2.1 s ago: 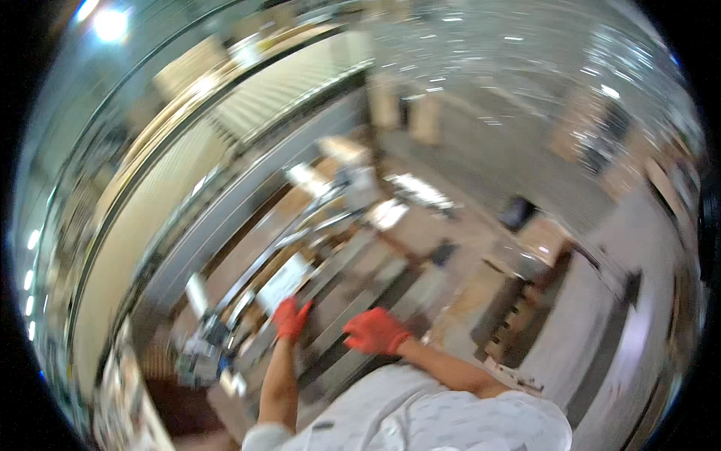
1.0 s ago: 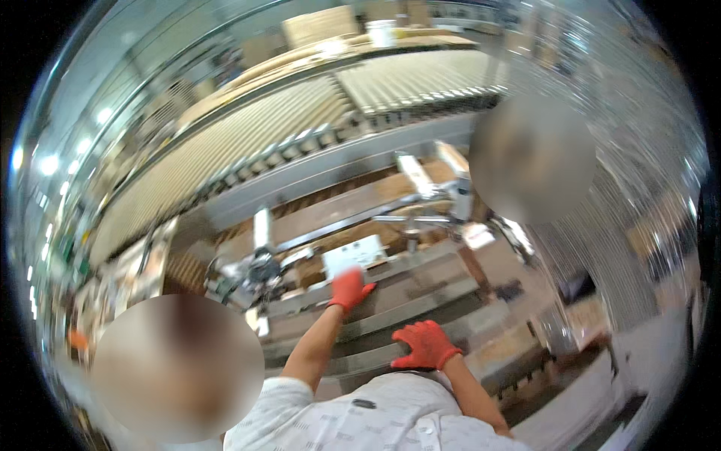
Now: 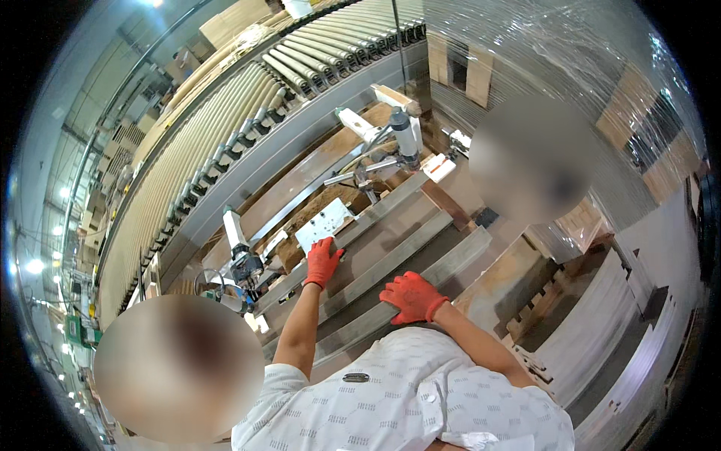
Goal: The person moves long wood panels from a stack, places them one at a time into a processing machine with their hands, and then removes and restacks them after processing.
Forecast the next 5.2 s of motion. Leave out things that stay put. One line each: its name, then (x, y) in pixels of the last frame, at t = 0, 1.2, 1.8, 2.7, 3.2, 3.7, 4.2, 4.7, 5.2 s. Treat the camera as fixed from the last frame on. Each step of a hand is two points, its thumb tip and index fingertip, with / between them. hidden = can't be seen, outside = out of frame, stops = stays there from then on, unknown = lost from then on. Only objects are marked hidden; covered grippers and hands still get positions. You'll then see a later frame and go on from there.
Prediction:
long grey wood panel: (336, 242) (355, 293) (364, 287) (356, 298) (355, 292) stops
long grey wood panel: (381, 316) (381, 316) (381, 316) (366, 327) (354, 315) (336, 287) (340, 248) (337, 244) (341, 240)
left hand: (342, 252)/(332, 239) (352, 308)/(346, 288) (322, 314)/(322, 305) (399, 323)/(380, 300) (386, 315)/(370, 293) (348, 286)/(336, 274) (344, 258)/(334, 242) (342, 253)/(328, 237) (350, 247)/(330, 245)
right hand: (395, 323)/(387, 299) (396, 323)/(389, 300) (441, 241)/(428, 226) (417, 263)/(410, 238) (419, 288)/(424, 265) (407, 327)/(394, 295) (402, 320)/(396, 298) stops

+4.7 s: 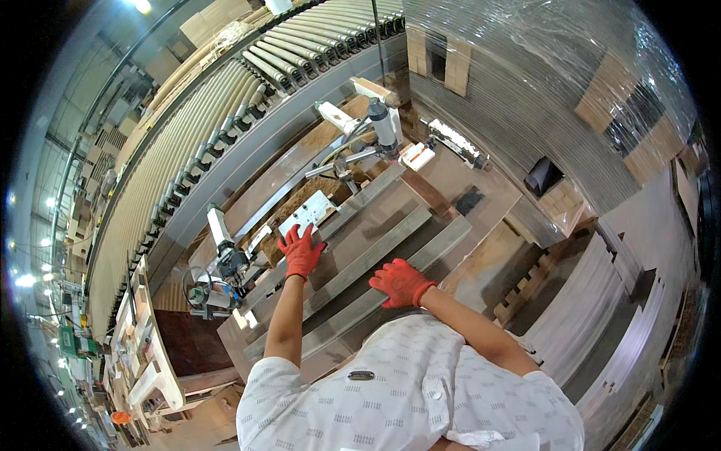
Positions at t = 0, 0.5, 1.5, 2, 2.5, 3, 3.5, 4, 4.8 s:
long grey wood panel: (319, 237) (323, 232) (320, 237) (321, 233) (321, 232) (317, 230) (319, 233) (319, 234) (331, 280)
left hand: (324, 245)/(310, 230) (332, 239)/(312, 238) (347, 226)/(322, 225) (347, 226)/(323, 222) (336, 231)/(313, 231) (333, 231)/(312, 230) (328, 240)/(314, 231) (326, 241)/(314, 233) (332, 297)/(321, 279)

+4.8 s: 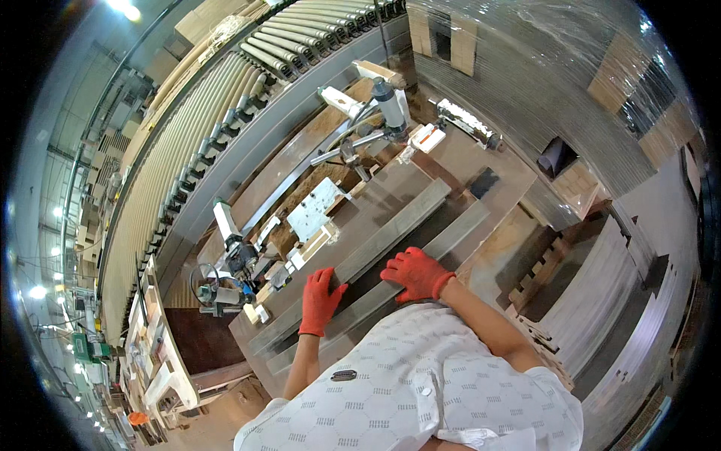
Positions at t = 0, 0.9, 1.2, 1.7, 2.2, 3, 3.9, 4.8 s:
long grey wood panel: (372, 301) (326, 234) stops
left hand: (345, 286)/(332, 269) (330, 250)/(315, 238) (327, 241)/(315, 227) (328, 239)/(314, 228) (334, 234)/(321, 226) (344, 227)/(326, 225) stops
right hand: (399, 298)/(387, 277) (384, 265)/(378, 242) (393, 275)/(389, 256) (392, 275)/(390, 257) (392, 280)/(389, 261) (405, 293)/(395, 273) stops

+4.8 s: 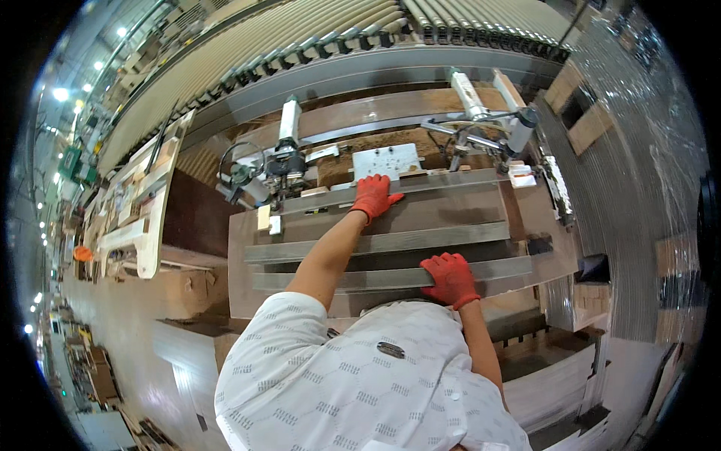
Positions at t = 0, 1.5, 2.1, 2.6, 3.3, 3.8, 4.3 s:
long grey wood panel: (385, 188) (383, 237) (396, 243) stops
long grey wood panel: (392, 278) (392, 278) (408, 237) (379, 186) (376, 188) (386, 188) (384, 186)
left hand: (401, 196)/(385, 184) (371, 252)/(371, 230) (393, 261)/(391, 233) (376, 200)/(373, 180) (379, 197)/(375, 182) (394, 197)/(382, 182) (390, 198)/(375, 183)
right hand: (425, 289)/(425, 266) (419, 294)/(423, 269) (439, 255)/(444, 229) (431, 265)/(438, 248) (429, 274)/(437, 261) (418, 295)/(423, 272) (417, 293)/(419, 272)

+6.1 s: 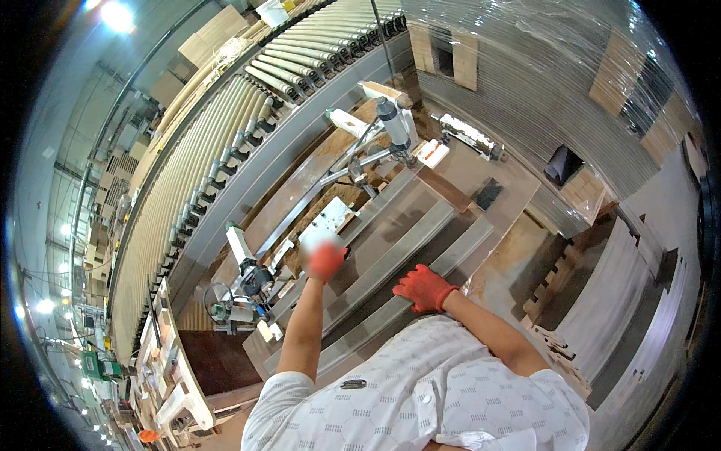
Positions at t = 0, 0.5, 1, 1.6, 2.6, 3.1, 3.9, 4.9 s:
long grey wood panel: (339, 241) (339, 239) (341, 244) (339, 244) (354, 297) (363, 288) stops
long grey wood panel: (389, 311) (389, 311) (389, 311) (389, 311) (389, 311) (378, 287) (339, 245) (334, 256)
left hand: (340, 249)/(327, 238) (345, 248)/(329, 241) (348, 251)/(330, 247) (343, 253)/(332, 243) (352, 315)/(340, 296) (378, 312)/(360, 289) (337, 264)/(327, 251) (344, 259)/(331, 253)
right hand: (415, 309)/(401, 293) (415, 304)/(401, 290) (416, 308)/(404, 294) (415, 309)/(402, 294) (412, 317)/(400, 297) (399, 290)/(388, 264) (403, 307)/(398, 289) (411, 319)/(398, 296)

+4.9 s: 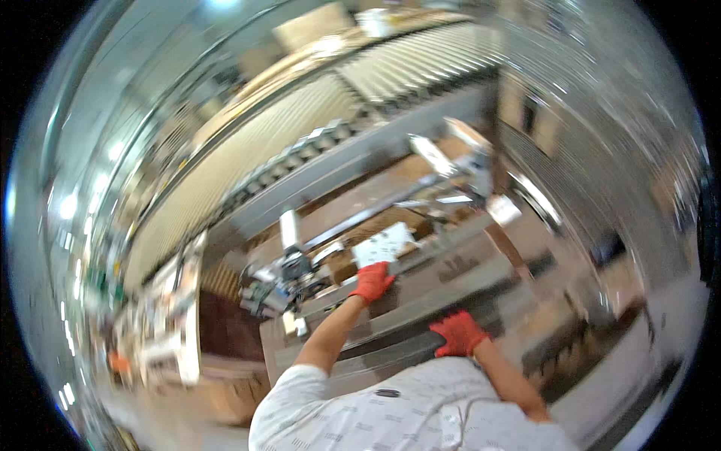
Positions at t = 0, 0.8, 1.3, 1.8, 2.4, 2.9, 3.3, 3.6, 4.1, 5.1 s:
long grey wood panel: (386, 272) (393, 268) (397, 268) (396, 265) (397, 259) (398, 266) (394, 267) (396, 266) (401, 269) (372, 323)
left hand: (395, 278)/(385, 268) (414, 271)/(399, 258) (411, 272)/(395, 261) (410, 270)/(394, 259) (409, 267)/(393, 257) (409, 271)/(393, 262) (410, 272)/(393, 262) (408, 270)/(392, 263) (400, 282)/(392, 268) (379, 324)/(369, 304)
right hand: (437, 355)/(434, 329) (447, 349)/(443, 328) (443, 351)/(440, 332) (441, 347)/(438, 327) (439, 344)/(435, 323) (442, 350)/(437, 328) (443, 351)/(438, 330) (444, 349)/(439, 329) (440, 351)/(433, 329) (498, 252)/(499, 249)

